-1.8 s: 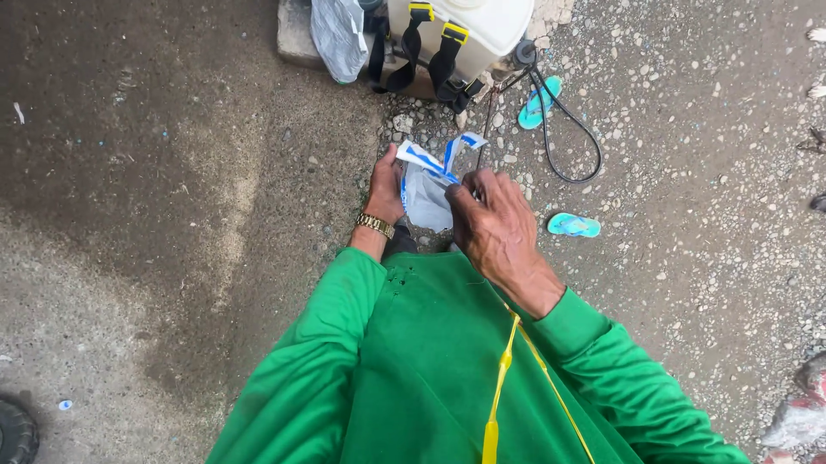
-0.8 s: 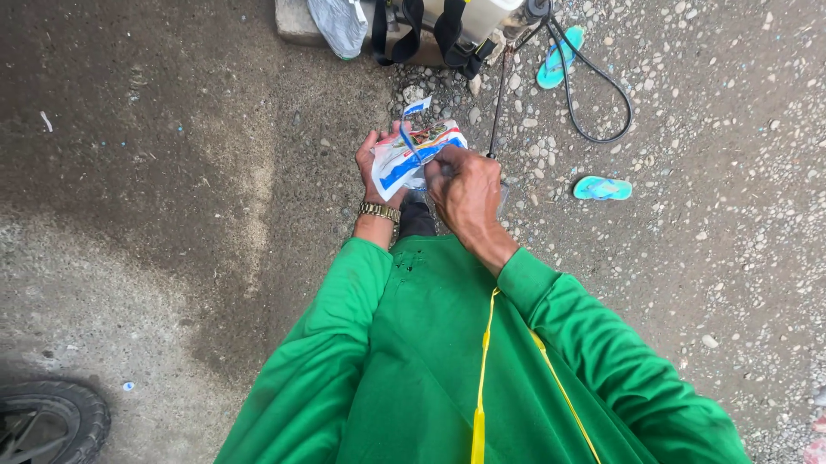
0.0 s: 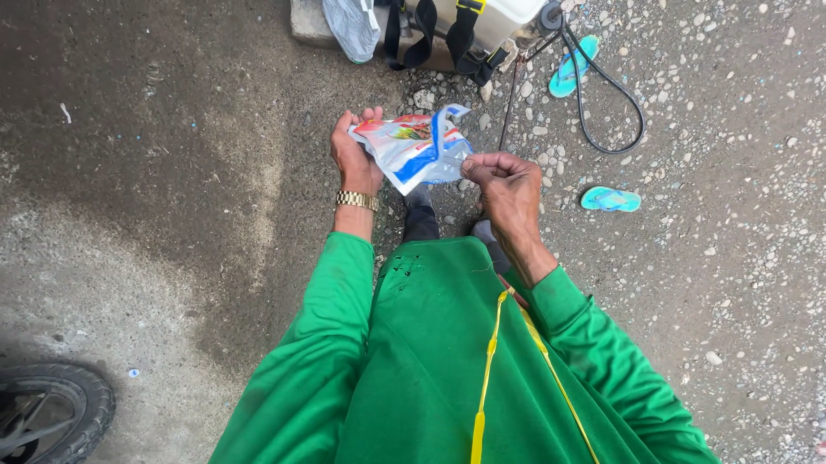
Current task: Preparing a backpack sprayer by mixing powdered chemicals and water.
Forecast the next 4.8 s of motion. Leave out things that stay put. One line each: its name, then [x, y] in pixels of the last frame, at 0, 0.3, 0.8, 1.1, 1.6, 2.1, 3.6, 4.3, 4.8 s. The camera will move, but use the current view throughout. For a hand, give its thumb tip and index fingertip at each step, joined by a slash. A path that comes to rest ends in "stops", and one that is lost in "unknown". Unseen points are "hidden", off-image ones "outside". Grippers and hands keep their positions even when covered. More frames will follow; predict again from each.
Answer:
small white, blue and red powder packet: [413, 148] [397, 143] [411, 139] [405, 148] [410, 149] [410, 151] [398, 156] [387, 160] [360, 163]
metal spoon: hidden [445, 153] [453, 159] [462, 159] [452, 160] [458, 162] [439, 161] [436, 158] [423, 155]
left hand: [345, 111]/[354, 121] [338, 109]/[347, 119] [339, 98]/[349, 108] [348, 109]/[359, 120] [349, 106]/[359, 119] [351, 110]/[360, 124] [331, 117]/[344, 133] [328, 117]/[341, 131] [313, 122]/[327, 137]
right hand: [467, 166]/[467, 163] [484, 165]/[484, 162] [470, 171]/[472, 166] [483, 167]/[487, 164] [483, 173]/[486, 167] [486, 171]/[486, 167] [484, 170]/[486, 166] [454, 162]/[456, 161] [405, 152]/[405, 149]

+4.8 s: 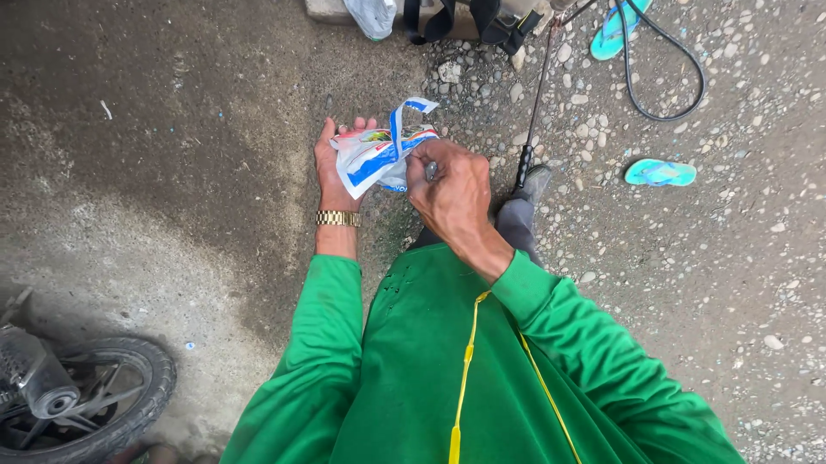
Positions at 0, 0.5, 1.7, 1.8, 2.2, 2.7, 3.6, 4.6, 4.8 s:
small white, blue and red powder packet: [377, 157] [393, 149] [441, 131] [443, 125] [449, 116] [441, 114] [427, 114] [437, 135] [431, 144]
metal spoon: [436, 159] [423, 156] [465, 168] [473, 164] [510, 128] outside outside hidden hidden
left hand: [326, 117]/[342, 132] [332, 108]/[348, 123] [357, 86]/[387, 97] [361, 86]/[390, 95] [381, 93]/[404, 96] [383, 117]/[401, 113] [363, 114]/[381, 116] [371, 104]/[388, 118] [371, 109]/[386, 120]
right hand: [417, 157]/[416, 154] [436, 157]/[436, 152] [498, 177]/[503, 173] [505, 174]/[512, 168] [582, 134]/[584, 131] outside outside [449, 148]/[439, 142] [442, 163]/[435, 155]

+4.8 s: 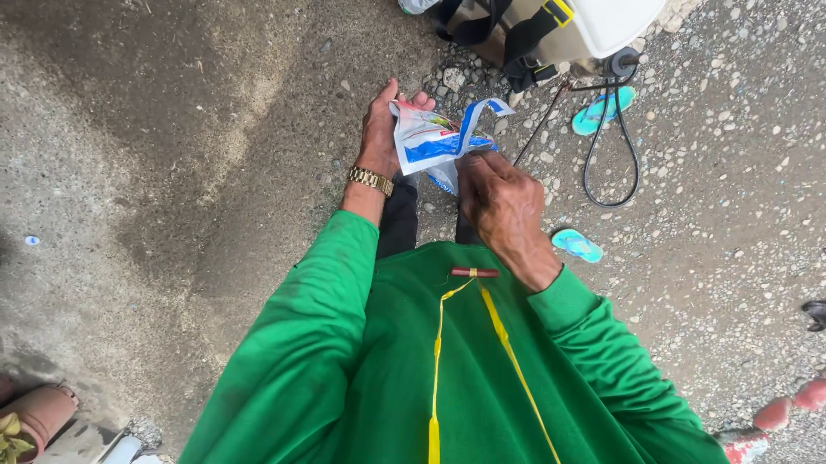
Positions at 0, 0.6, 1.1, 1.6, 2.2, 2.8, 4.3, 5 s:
small white, blue and red powder packet: [435, 142] [426, 147] [420, 150] [419, 140] [413, 135] [401, 134] [468, 180] [408, 97]
metal spoon: hidden hidden [484, 169] [504, 154] [663, 11] outside hidden hidden
left hand: [393, 79]/[402, 98] [389, 87]/[399, 108] [383, 88]/[393, 106] [383, 77]/[397, 97] [365, 102]/[393, 106] [351, 111]/[378, 111] [405, 193]/[423, 184] [352, 99]/[369, 100]
right hand: [463, 171]/[461, 161] [456, 174]/[457, 166] [505, 178]/[504, 174] [551, 174]/[552, 173] [707, 45]/[712, 41] outside [483, 249]/[497, 169] [369, 79]/[371, 17]

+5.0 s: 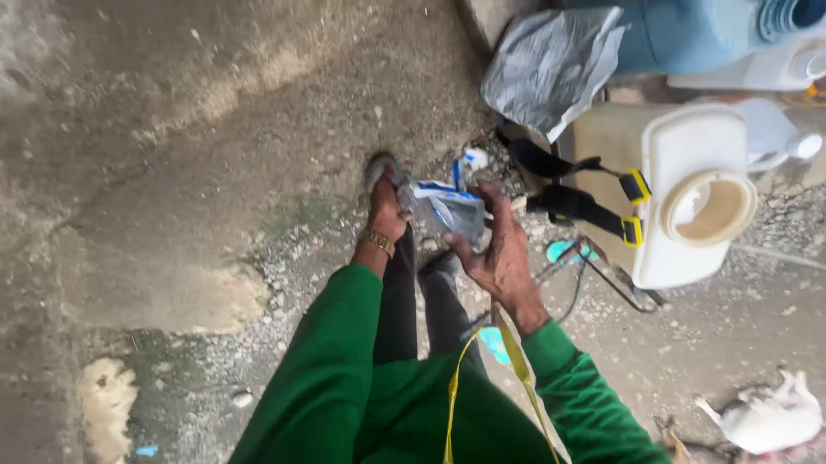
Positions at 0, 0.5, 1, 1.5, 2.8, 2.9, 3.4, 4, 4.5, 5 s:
small white, blue and red powder packet: [448, 209] [428, 114] [451, 53] [457, 57] stops
large silver-grey powder bag: [551, 70] [551, 70] [551, 70] [557, 65] [503, 265] [490, 246] [595, 325] [663, 369] [701, 336] [719, 326]
left hand: [387, 168]/[404, 177] [390, 79]/[407, 94] [359, 114]/[372, 133] [359, 48]/[378, 69] [452, 200]/[459, 188] [473, 211]/[492, 202] [550, 281]/[567, 277] [647, 335]/[645, 306] [663, 276]/[658, 272] [667, 270]/[654, 279]
right hand: [446, 239]/[484, 185] [445, 115]/[470, 91] [465, 68]/[481, 54] [557, 117]/[585, 137] [580, 434]/[616, 425] outside/[676, 461] outside/[688, 444] [633, 439]/[673, 428] [675, 423]/[722, 420] [714, 431]/[766, 429]

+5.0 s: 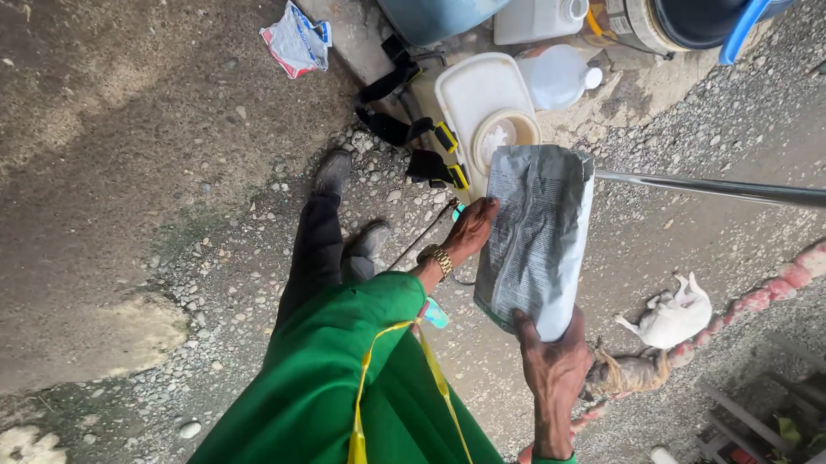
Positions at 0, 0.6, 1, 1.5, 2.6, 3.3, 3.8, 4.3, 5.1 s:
large silver-grey powder bag: [536, 237] [531, 226] [529, 223] [522, 221] [498, 214] [500, 220] [498, 283] [489, 256] [517, 234]
left hand: [496, 200]/[494, 211] [497, 202]/[500, 207] [492, 199]/[495, 200] [496, 201]/[496, 214] [485, 188]/[485, 190] [489, 176]/[485, 179] unknown
right hand: [518, 318]/[561, 307] [527, 306]/[570, 302] [528, 303]/[567, 301] [529, 304]/[567, 303] [536, 330]/[567, 314] [535, 321]/[568, 310] [531, 324]/[571, 319] [525, 327]/[561, 315] [484, 316]/[518, 297]

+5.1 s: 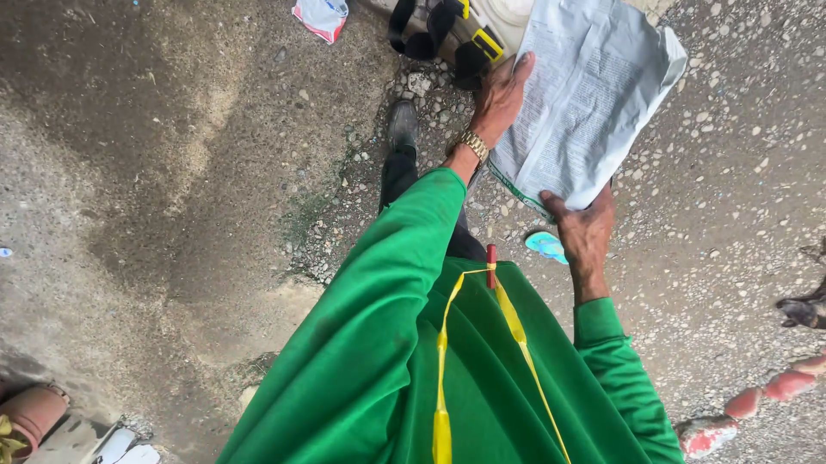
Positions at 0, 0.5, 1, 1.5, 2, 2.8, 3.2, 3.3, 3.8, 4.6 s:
small white, blue and red powder packet: [320, 17] [320, 17] [320, 17] [321, 7] [313, 12] [294, 311] outside outside outside outside
large silver-grey powder bag: [587, 101] [538, 125] [388, 116] [349, 51] [361, 40] [309, 149] [266, 362] [255, 390] outside outside
left hand: [529, 53]/[536, 57] [479, 90]/[481, 82] [363, 100]/[364, 95] [297, 6]/[296, 4] [285, 12]/[281, 18] [302, 323]/[298, 328] outside outside outside outside
right hand: [543, 195]/[587, 164] [542, 192]/[563, 171] [435, 135]/[434, 126] [374, 71]/[374, 71] [385, 66]/[388, 61] [332, 139]/[334, 134] [264, 352]/[261, 348] [251, 380]/[247, 378] outside outside

